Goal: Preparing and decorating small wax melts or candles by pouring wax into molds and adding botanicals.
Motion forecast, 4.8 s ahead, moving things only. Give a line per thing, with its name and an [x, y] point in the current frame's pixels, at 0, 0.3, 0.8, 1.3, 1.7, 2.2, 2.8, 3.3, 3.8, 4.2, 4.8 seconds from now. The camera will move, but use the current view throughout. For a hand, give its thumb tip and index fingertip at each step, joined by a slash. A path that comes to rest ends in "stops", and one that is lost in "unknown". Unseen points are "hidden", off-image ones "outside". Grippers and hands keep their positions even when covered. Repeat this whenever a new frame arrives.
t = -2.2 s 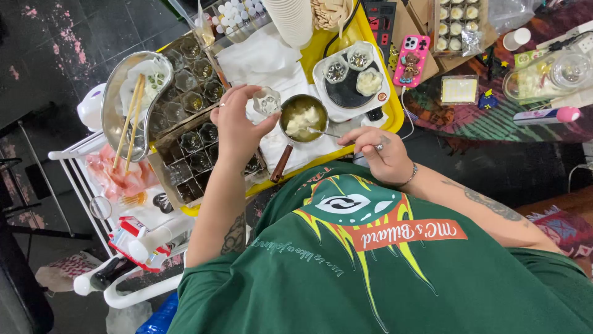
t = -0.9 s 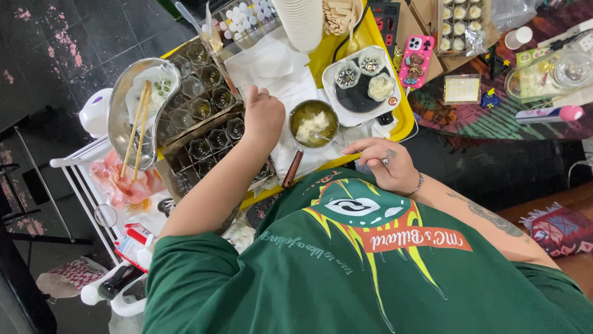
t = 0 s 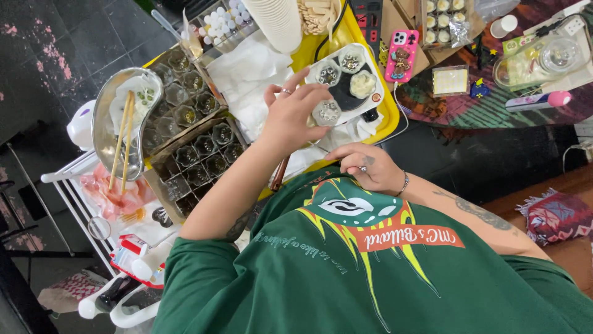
flower-shaped glass candle cup: [326, 112] [343, 106] [345, 105] [348, 112] stops
flower-shaped glass candle cup: [363, 84] [363, 84] [363, 84] [363, 84] [363, 84] hidden hidden hidden [330, 100] [252, 128] [270, 134]
long thin metal spoon: [327, 151] [326, 152] [326, 153] [327, 154] [327, 155] [328, 155] [329, 154] [329, 154] [332, 149] [335, 137] [347, 121]
left hand: [325, 133]/[327, 103] [331, 127]/[338, 101] [332, 124]/[337, 94] [346, 128]/[351, 81] [350, 108]/[355, 84] [358, 86]/[359, 86] [364, 84]/[365, 83] [351, 95]/[366, 82] [328, 119]/[335, 84] [259, 142]/[253, 116] [279, 144]/[263, 127]
right hand: [344, 169]/[346, 169] [346, 170]/[347, 170] [346, 170]/[348, 172] [347, 170]/[349, 172] [347, 167]/[348, 173] [350, 169]/[348, 173] [349, 167]/[351, 171] [350, 167]/[350, 171] [358, 162]/[352, 163] [367, 144]/[358, 146] [379, 115]/[371, 119]

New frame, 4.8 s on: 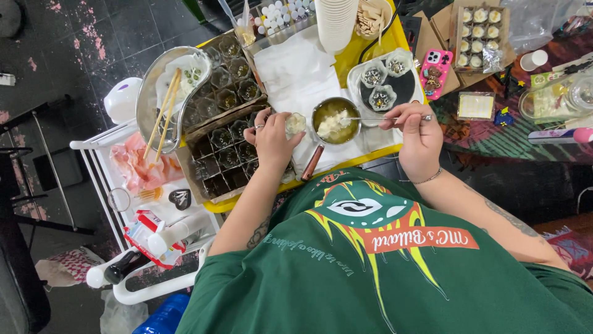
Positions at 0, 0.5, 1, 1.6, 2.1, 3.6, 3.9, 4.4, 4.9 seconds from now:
flower-shaped glass candle cup: [295, 125] [307, 127] [333, 143] [335, 130] [334, 124] hidden hidden hidden hidden
long thin metal spoon: [378, 119] [366, 126] [361, 128] [370, 133] [375, 139] [371, 127] [375, 125] [358, 125] [360, 124]
left hand: [302, 136]/[289, 117] [317, 140]/[300, 120] [333, 160]/[330, 133] [338, 142]/[328, 119] [338, 136]/[327, 114] [316, 128]/[319, 123] [316, 124]/[315, 119] [323, 112]/[318, 115] [321, 109]/[314, 116]
right hand: [412, 116]/[402, 120] [399, 134]/[392, 131] [379, 125]/[383, 130] [388, 136]/[387, 140] [396, 149]/[394, 147] [397, 123]/[395, 133] [408, 120]/[400, 131] [384, 128]/[382, 137] [386, 132]/[382, 137]

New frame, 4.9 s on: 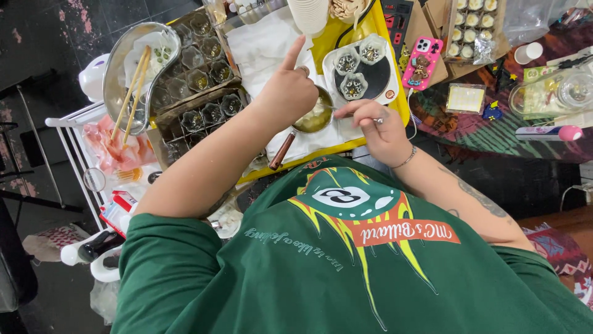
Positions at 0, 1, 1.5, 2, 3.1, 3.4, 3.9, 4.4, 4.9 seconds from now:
flower-shaped glass candle cup: hidden hidden hidden hidden [273, 83] [272, 84] [271, 84] [375, 82] [373, 84]
long thin metal spoon: [335, 109] [341, 110] [343, 101] [335, 113] [352, 119] [349, 122] [349, 125] [335, 138] [335, 133]
left hand: [298, 93]/[292, 101] [294, 93]/[288, 101] [291, 94]/[287, 101] [295, 89]/[290, 96] [280, 99]/[269, 74] [270, 114]/[266, 99] [273, 104]/[267, 77] [367, 106]/[378, 69] [362, 104]/[371, 76]
right hand: [360, 118]/[357, 124] [374, 112]/[368, 119] [373, 104]/[367, 112] [360, 116]/[357, 122] [386, 125]/[378, 130] [382, 127]/[374, 133] [382, 131]/[374, 139] [363, 146]/[358, 153] [362, 146]/[356, 152]

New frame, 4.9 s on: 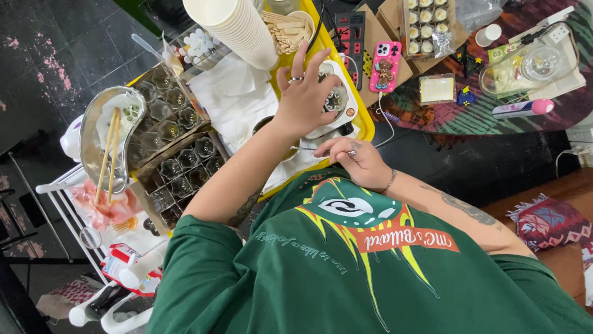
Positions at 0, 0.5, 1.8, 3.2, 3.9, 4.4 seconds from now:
flower-shaped glass candle cup: [334, 98] [328, 100] [370, 52] stops
long thin metal spoon: [310, 148] [309, 150] [354, 126] [366, 121] [357, 117] [352, 113]
small saucepan with wooden handle: [275, 138] [275, 138] [304, 119] [287, 113] [292, 108] [292, 107]
left hand: [332, 115]/[334, 89] [338, 114]/[337, 83] [302, 157]/[301, 167] [293, 156]/[282, 161] [296, 161]/[284, 162] [295, 161]/[284, 162]
right hand: [336, 156]/[333, 161] [336, 153]/[334, 160] [400, 121]/[390, 125] [414, 113]/[402, 118] [391, 109]/[387, 113] [383, 110]/[389, 109]

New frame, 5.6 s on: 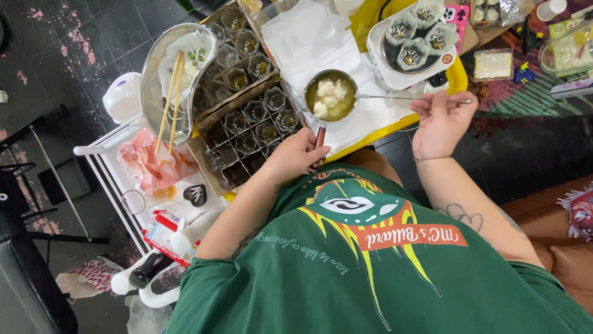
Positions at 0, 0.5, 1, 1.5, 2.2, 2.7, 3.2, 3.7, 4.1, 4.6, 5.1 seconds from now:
long thin metal spoon: [410, 98] [408, 100] [411, 91] [392, 114] [395, 108] [395, 114] [416, 104] [425, 103] [423, 100] [456, 85] [470, 60]
small saucepan with wooden handle: [331, 96] [333, 96] [334, 96] [333, 95] [332, 95] [333, 95] [334, 96] [336, 97] [336, 99] [302, 138] [302, 138]
left hand: [329, 149]/[316, 150] [330, 150]/[317, 150] [331, 151]/[317, 151] [329, 150]/[316, 150] [329, 150]/[315, 150] [328, 151]/[315, 150] [329, 150]/[316, 150] [330, 152]/[315, 151] [331, 154]/[317, 153] [314, 146]/[300, 143] [337, 106]/[336, 67]
right hand: [442, 91]/[453, 95] [442, 91]/[452, 95] [442, 89]/[456, 91] [406, 112]/[419, 115] [420, 105]/[436, 110] [416, 113]/[432, 116] [451, 94]/[465, 101] [461, 93]/[475, 96] [458, 87]/[469, 91] [509, 72]/[511, 76] [538, 46]/[518, 51]

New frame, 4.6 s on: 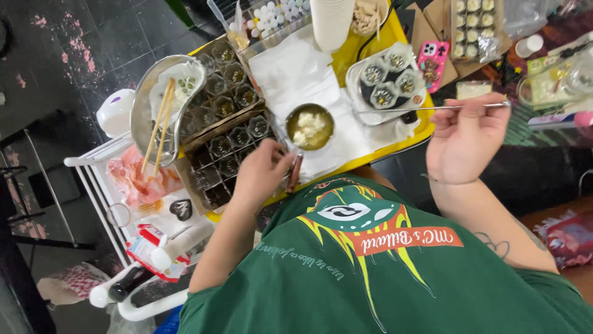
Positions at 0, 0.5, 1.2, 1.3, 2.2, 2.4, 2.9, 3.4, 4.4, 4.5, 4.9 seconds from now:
long thin metal spoon: [430, 109] [442, 86] [366, 84] [363, 83] [361, 86] [362, 79] [364, 77] [357, 82] [358, 81] [356, 83] [359, 75]
left hand: [295, 161]/[281, 156] [319, 122]/[318, 85] [324, 118]/[328, 85] [325, 118]/[329, 87] [329, 113]/[331, 84] stops
right hand: [478, 99]/[480, 103] [503, 77]/[485, 81] [360, 90]/[355, 91] [355, 90]/[352, 90] [355, 93]/[349, 93] [359, 84]/[350, 87] [360, 82]/[353, 84] [349, 85]/[347, 86] [355, 86]/[348, 87] [350, 89]/[345, 90] [354, 79]/[350, 83]

